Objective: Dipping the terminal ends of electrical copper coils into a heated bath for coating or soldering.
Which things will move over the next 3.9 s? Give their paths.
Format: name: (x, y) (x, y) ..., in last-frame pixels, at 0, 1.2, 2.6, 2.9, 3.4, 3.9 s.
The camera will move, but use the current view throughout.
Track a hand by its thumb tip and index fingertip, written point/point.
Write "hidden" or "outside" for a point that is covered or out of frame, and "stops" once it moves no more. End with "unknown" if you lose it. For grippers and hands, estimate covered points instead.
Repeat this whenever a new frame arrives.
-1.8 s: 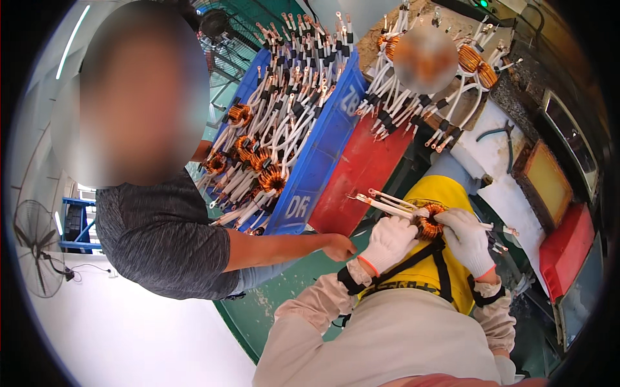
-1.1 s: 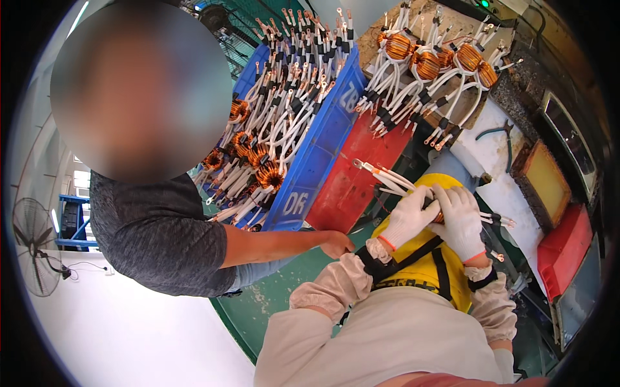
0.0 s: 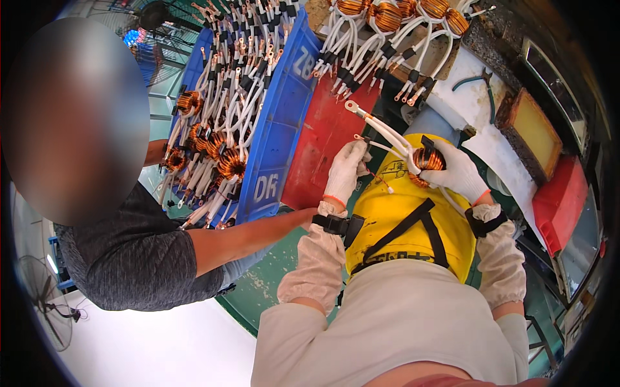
left hand: (359, 143)/(365, 142) (405, 177)/(402, 171) (378, 138)/(386, 138) (370, 142)/(381, 149) (368, 137)/(372, 142) (383, 159)/(386, 165)

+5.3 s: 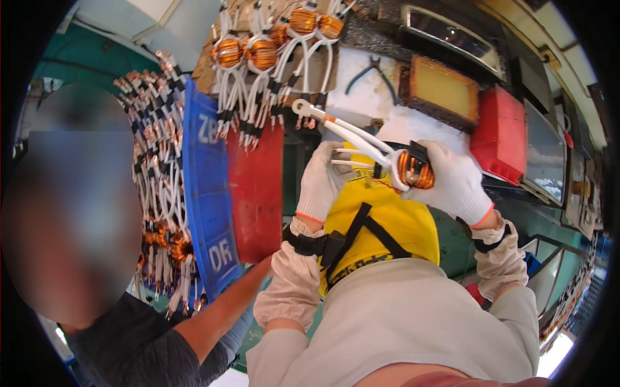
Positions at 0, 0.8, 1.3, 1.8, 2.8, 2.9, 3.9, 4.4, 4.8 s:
copper coil with white leads: (414, 169) (510, 122) (513, 124) (513, 119) stops
left hand: (323, 143)/(339, 146) (491, 120)/(493, 103) (496, 117)/(495, 102) (495, 114)/(493, 101) (493, 116)/(490, 103) (493, 117)/(490, 104) (490, 109)/(499, 95) (494, 108)/(499, 84) (496, 111)/(504, 87)
right hand: (410, 190)/(421, 145) (504, 139)/(516, 108) (508, 140)/(517, 108) (509, 137)/(516, 103) (509, 137)/(514, 104) (509, 137)/(514, 104) (511, 138)/(516, 94) stops

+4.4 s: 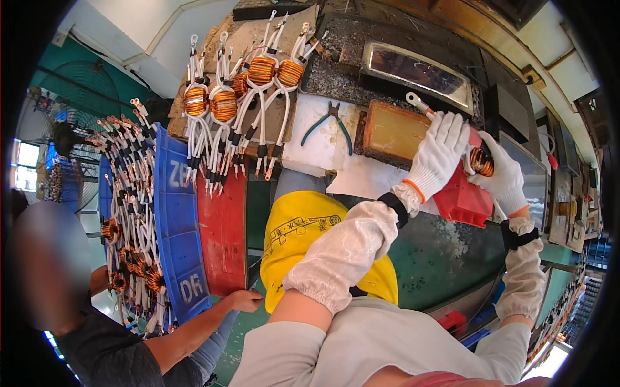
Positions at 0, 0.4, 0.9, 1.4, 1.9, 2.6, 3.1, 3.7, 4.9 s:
copper coil with white leads: (480, 161) (483, 161) (483, 152) (478, 132) (479, 126) (480, 123) stops
left hand: (458, 150)/(465, 124) (460, 154)/(470, 127) (416, 159)/(428, 134) (239, 218)/(228, 207) stops
right hand: (476, 179)/(484, 130) (477, 181)/(486, 133) (477, 169)/(487, 123) (473, 148)/(481, 104) (471, 139)/(482, 101) (473, 133)/(481, 99) stops

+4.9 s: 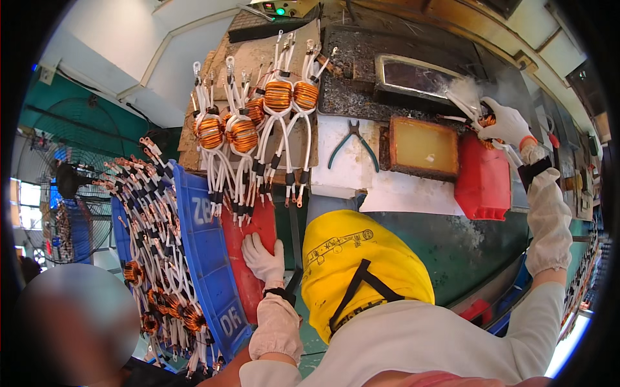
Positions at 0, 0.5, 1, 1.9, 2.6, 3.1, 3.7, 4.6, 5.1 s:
right hand: (484, 136)/(485, 101) (484, 136)/(486, 101) (484, 136)/(485, 101) (484, 135)/(485, 101) (487, 140)/(487, 101) (489, 145)/(489, 104) (492, 143)/(497, 105) (489, 131)/(502, 103) (488, 126)/(502, 102)

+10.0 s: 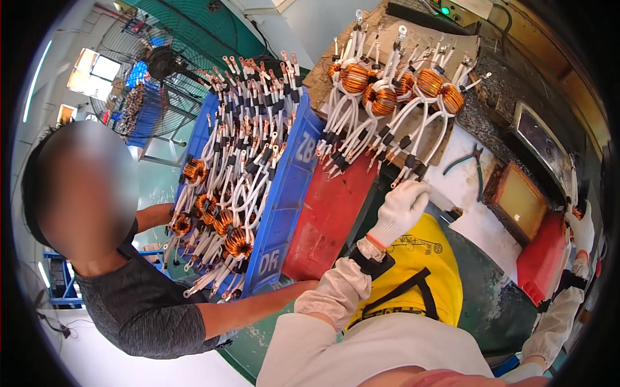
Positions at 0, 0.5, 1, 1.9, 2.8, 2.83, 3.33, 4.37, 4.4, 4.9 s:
copper coil with white leads: (575, 213) (578, 210) (571, 212) (576, 221) (575, 225) (577, 228) (558, 194) (472, 138) stops
left hand: (425, 195)/(427, 190) (425, 196)/(427, 192) (417, 201)/(419, 196) (431, 209)/(433, 205) (425, 221)/(427, 211) (425, 222)/(427, 210) (490, 228)/(489, 224) (457, 175)/(452, 157) (455, 175)/(451, 156) (456, 170)/(453, 158)
right hand: (573, 215)/(586, 200) (574, 211)/(587, 199) (565, 207)/(584, 202) (573, 217)/(587, 212) (574, 224)/(589, 222) (576, 224)/(589, 222) (569, 192)/(564, 188) (485, 131)/(470, 128) (481, 131)/(466, 127) (468, 132)/(478, 150)

